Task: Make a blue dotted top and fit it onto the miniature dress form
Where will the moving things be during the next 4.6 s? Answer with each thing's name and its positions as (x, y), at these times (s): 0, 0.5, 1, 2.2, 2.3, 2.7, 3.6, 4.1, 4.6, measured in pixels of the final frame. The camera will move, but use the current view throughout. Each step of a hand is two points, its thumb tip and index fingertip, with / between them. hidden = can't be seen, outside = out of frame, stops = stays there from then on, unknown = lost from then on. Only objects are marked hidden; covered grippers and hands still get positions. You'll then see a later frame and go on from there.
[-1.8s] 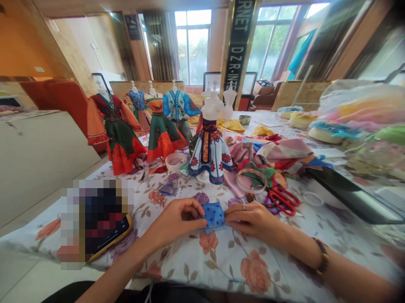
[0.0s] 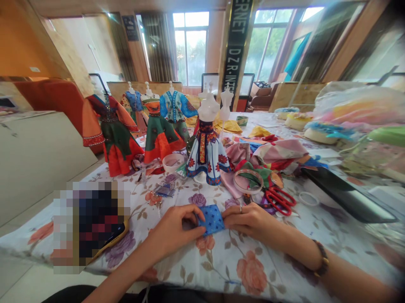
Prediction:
blue dotted miniature top: (212, 219) (213, 220) (209, 219) (211, 217) (210, 217) (217, 226) (225, 202) (261, 83) (238, 88)
dark patterned miniature apron with ribbon ties: (202, 148) (202, 148) (202, 148) (202, 148) (202, 148) (202, 148) (202, 148) (202, 148) (211, 152)
left hand: (205, 229)/(206, 225) (205, 235)/(206, 228) (199, 271)/(216, 229) (211, 234)/(206, 234) (212, 233)/(208, 233) (217, 233)/(215, 228) (225, 197)/(222, 193) (204, 123)/(194, 113) (219, 128)/(212, 121)
right hand: (228, 227)/(223, 233) (235, 232)/(231, 239) (234, 236)/(233, 239) (221, 239)/(223, 237) (218, 240)/(219, 231) (220, 227)/(220, 228) (235, 196)/(230, 201) (283, 72)/(268, 89) (254, 78)/(245, 79)

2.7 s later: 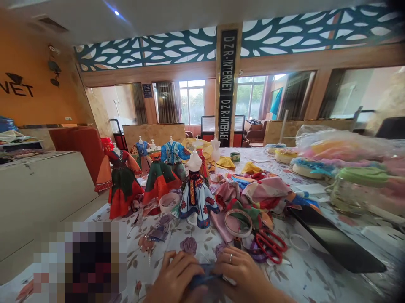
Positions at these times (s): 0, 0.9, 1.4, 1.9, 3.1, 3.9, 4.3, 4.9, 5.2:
blue dotted miniature top: (206, 278) (208, 249) (226, 154) (214, 154) (206, 140) (209, 139) (208, 145) (207, 151) (207, 153)
miniature dress form with pale floral skirt: (197, 193) (197, 193) (194, 192) (200, 194) (209, 193) stops
dark patterned miniature apron with ribbon ties: (192, 194) (192, 194) (192, 194) (200, 198) hidden hidden hidden hidden hidden
left hand: (204, 286)/(204, 279) (207, 244)/(206, 240) (193, 174)/(188, 165) (204, 179)/(201, 172) (194, 155)/(203, 161) (206, 141)/(208, 140) (208, 147)/(209, 146) (207, 155)/(207, 152) (206, 157)/(206, 152)
right hand: (210, 279)/(210, 280) (215, 244)/(215, 248) (236, 151)/(232, 157) (223, 149)/(219, 147) (213, 139)/(211, 146) (220, 143)/(217, 148) (219, 152)/(215, 151) (218, 158)/(218, 149) (215, 159)/(221, 145)

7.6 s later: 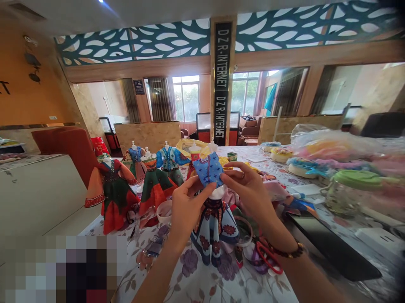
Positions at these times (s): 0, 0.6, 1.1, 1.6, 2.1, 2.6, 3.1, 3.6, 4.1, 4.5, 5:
blue dotted miniature top: (209, 171) (214, 171) (216, 172) (215, 173) (214, 176) (211, 175) (210, 178) (214, 180) (213, 181) stops
left hand: (216, 183)/(214, 177) (220, 183)/(218, 178) (220, 184)/(219, 179) (218, 185)/(213, 180) (214, 187)/(210, 183) (211, 187)/(207, 178) (209, 190)/(204, 179) (213, 193)/(207, 180) (214, 195)/(208, 182) (213, 195)/(207, 186) (213, 197)/(207, 187)
right hand: (222, 176)/(225, 167) (231, 178)/(238, 172) (231, 180)/(237, 177) (228, 182)/(235, 181) (225, 185)/(233, 183) (223, 184)/(229, 179) (218, 190)/(228, 185) (221, 192)/(232, 187) (221, 194)/(232, 188) stops

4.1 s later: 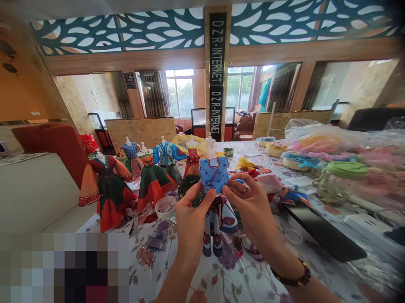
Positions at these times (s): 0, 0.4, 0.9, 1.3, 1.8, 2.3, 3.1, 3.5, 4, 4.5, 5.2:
left hand: (215, 188)/(208, 176) (214, 189)/(208, 180) (214, 191)/(207, 181) (215, 190)/(209, 183) (215, 193)/(209, 184) (212, 193)/(208, 185) (212, 196)/(202, 183) (212, 195)/(202, 186) (211, 195)/(201, 185) (207, 192)/(204, 181) (208, 188)/(207, 188)
right hand: (223, 186)/(233, 181) (222, 187)/(231, 181) (222, 189)/(231, 181) (222, 189)/(231, 180) (221, 192)/(231, 182) (220, 192)/(227, 183) (215, 195)/(221, 177) (217, 193)/(223, 180) (217, 192)/(225, 183) (219, 192)/(217, 182) (222, 186)/(217, 194)

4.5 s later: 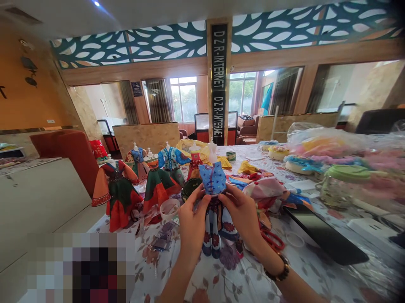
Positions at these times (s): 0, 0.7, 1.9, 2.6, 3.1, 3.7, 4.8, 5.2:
blue dotted miniature top: (213, 178) (213, 179) (215, 185) (213, 189) stops
left hand: (208, 193)/(205, 184) (209, 189)/(209, 190) (209, 188)/(211, 189) (206, 193)/(207, 189) (207, 194)/(206, 192) (205, 205)/(206, 200) (202, 207)/(201, 208) (210, 201)/(209, 208)
right hand: (219, 194)/(217, 184) (222, 188)/(217, 196) (220, 189)/(214, 195) (217, 195)/(211, 190) (215, 195)/(210, 196) (221, 204)/(214, 198) (226, 203)/(223, 210) (220, 203)/(217, 207)

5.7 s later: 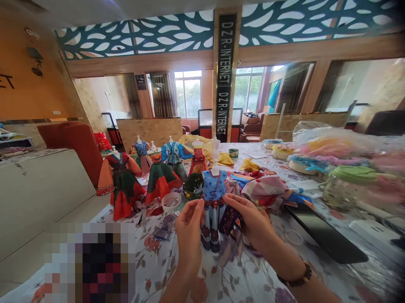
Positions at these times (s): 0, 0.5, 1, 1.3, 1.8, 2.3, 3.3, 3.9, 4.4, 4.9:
dark patterned miniature apron with ribbon ties: (228, 220) (226, 212) (224, 206) (227, 203) (226, 204) (224, 202) (224, 205) (227, 210) (234, 211) (248, 228)
left hand: (204, 200)/(205, 206) (206, 191)/(206, 188) (206, 185)/(205, 184) (209, 186)/(208, 184) (214, 185)/(215, 189) (213, 188)/(212, 190) (200, 182)/(206, 185) (207, 194)/(205, 189) (204, 200)/(204, 197) (239, 234)/(241, 227)
right hand: (222, 197)/(221, 198) (220, 187)/(214, 191) (213, 183)/(211, 186) (215, 186)/(214, 188) (212, 184)/(211, 191) (213, 186)/(210, 188) (223, 187)/(218, 191) (218, 189)/(218, 197) (231, 188)/(222, 184) (241, 198)/(228, 193)

